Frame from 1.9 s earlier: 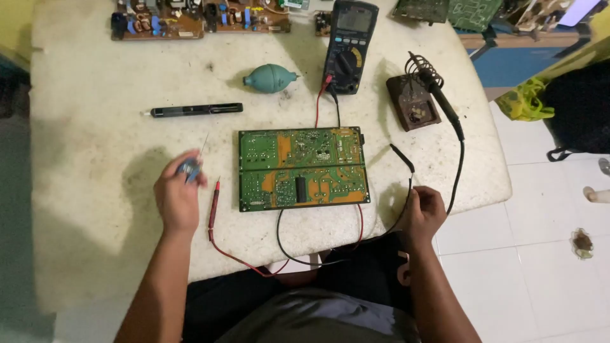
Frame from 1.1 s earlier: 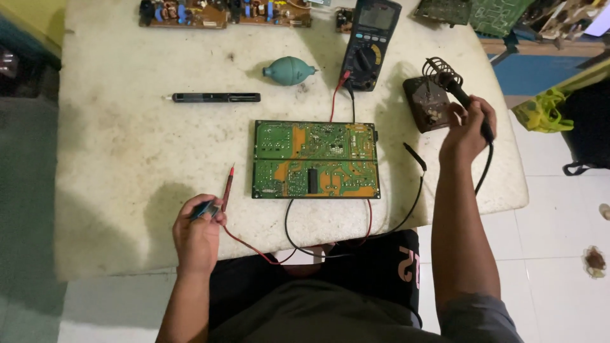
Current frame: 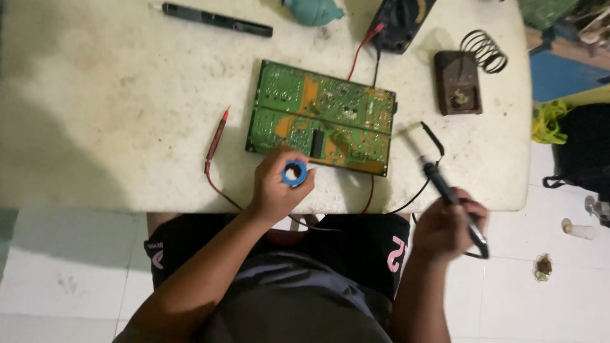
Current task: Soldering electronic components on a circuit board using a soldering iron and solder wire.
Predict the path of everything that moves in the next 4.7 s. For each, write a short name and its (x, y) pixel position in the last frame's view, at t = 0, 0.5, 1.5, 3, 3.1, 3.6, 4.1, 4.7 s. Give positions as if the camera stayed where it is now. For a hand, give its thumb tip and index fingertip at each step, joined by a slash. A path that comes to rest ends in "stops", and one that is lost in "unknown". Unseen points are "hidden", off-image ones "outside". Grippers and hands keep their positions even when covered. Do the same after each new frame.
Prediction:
blue solder wire spool: (294, 172) (305, 175) (308, 170) (310, 169) (310, 169) (310, 170) (308, 163) (317, 145)
black soldering iron: (446, 193) (393, 171) (397, 192) (397, 192) (397, 192) (397, 191) (405, 181) (390, 174)
left hand: (313, 170)/(307, 161) (316, 163)/(317, 161) (316, 159)/(319, 156) (317, 159)/(319, 157) (317, 158)/(319, 156) (317, 158)/(320, 156) (315, 154)/(317, 150) (319, 135)/(322, 131)
right hand: (457, 204)/(465, 214) (390, 171)/(405, 165) (396, 197)/(403, 195) (392, 192)/(399, 194) (393, 191)/(399, 192) (392, 190)/(398, 190) (409, 186)/(414, 186) (379, 169)/(390, 177)

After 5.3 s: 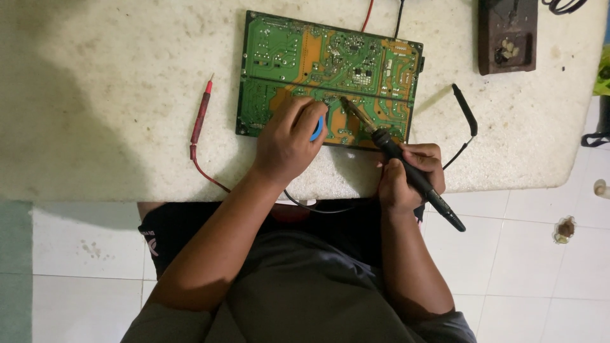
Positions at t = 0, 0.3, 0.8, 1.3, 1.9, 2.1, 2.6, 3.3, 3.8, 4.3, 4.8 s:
blue solder wire spool: (316, 129) (317, 129) (317, 129) (316, 128) (317, 128) (316, 128) (316, 127) (315, 127) (314, 128) (311, 143) (314, 160)
black soldering iron: (403, 161) (403, 162) (403, 163) (402, 163) (401, 163) (402, 163) (401, 163) (401, 163) (402, 164) (415, 167) (409, 187)
left hand: (319, 112)/(324, 110) (320, 113)/(324, 111) (320, 112)/(323, 110) (321, 112)/(323, 110) (321, 112)/(323, 110) (320, 112)/(323, 110) (319, 113)/(323, 109) (320, 114)/(323, 110) (319, 114)/(322, 111) (319, 128)/(322, 125) (323, 146)/(329, 143)
right hand: (388, 156)/(399, 162) (388, 157)/(399, 162) (388, 157)/(398, 162) (387, 158)/(397, 163) (387, 157)/(396, 163) (386, 158)/(396, 163) (385, 159)/(396, 164) (385, 159)/(397, 162) (385, 157)/(395, 161) (417, 174)/(424, 166) (416, 200)/(421, 199)

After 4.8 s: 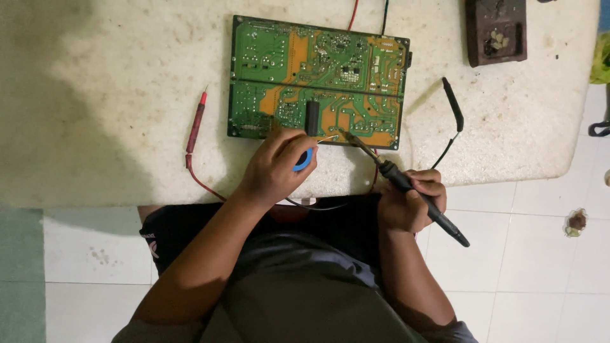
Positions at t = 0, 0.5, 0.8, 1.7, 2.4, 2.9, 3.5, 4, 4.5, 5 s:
blue solder wire spool: (303, 159) (307, 157) (308, 157) (309, 158) (308, 158) (249, 146) (258, 149) (261, 147) stops
black soldering iron: (402, 183) (400, 184) (400, 184) (402, 183) (401, 183) (399, 167) (364, 173) (362, 173) (355, 173) (354, 173)
left hand: (312, 145)/(317, 141) (315, 142)/(318, 142) (313, 143)/(317, 139) (315, 143)/(318, 140) (314, 143)/(318, 141) (264, 131)/(257, 125) (270, 133)/(268, 129) stops
right hand: (409, 196)/(415, 195) (407, 193)/(410, 189) (406, 190)/(408, 186) (407, 188)/(410, 187) (407, 188)/(411, 187) (414, 181)/(417, 162) (353, 173)/(368, 176) (348, 174)/(363, 177) (342, 172)/(357, 175) (339, 172)/(351, 174)

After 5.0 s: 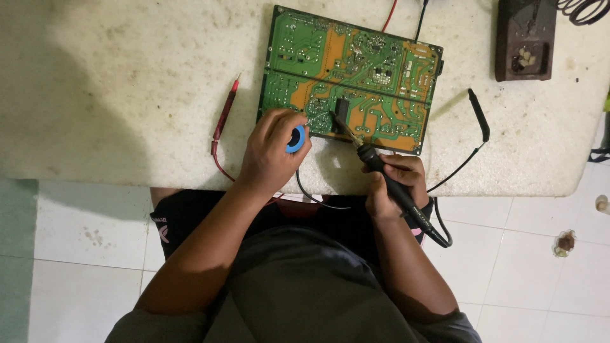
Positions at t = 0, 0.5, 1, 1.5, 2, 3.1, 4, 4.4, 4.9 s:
right hand: (368, 170)/(379, 172) (371, 169)/(382, 173) (370, 169)/(382, 174) (368, 170)/(380, 174) (377, 177)/(390, 179) (365, 171)/(378, 172) stops

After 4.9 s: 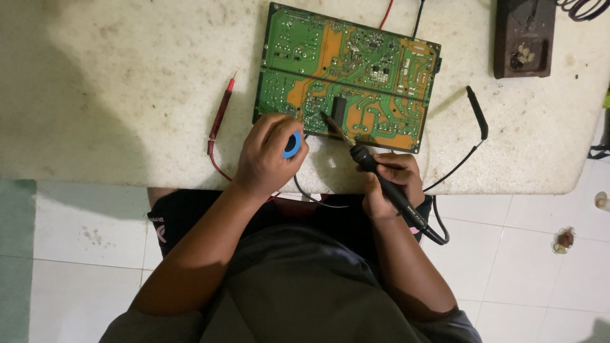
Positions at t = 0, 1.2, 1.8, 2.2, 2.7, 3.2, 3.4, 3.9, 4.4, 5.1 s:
blue solder wire spool: (292, 145) (288, 155) stops
left hand: (298, 130)/(301, 127) (293, 137)/(297, 137) stops
right hand: (361, 169)/(373, 172) (363, 177)/(375, 178) (363, 176)/(374, 179) (364, 176)/(374, 179) (362, 176)/(373, 180) (362, 177)/(372, 179) (362, 177)/(373, 180) (371, 179)/(382, 186) (365, 179)/(378, 185) (367, 179)/(378, 184)

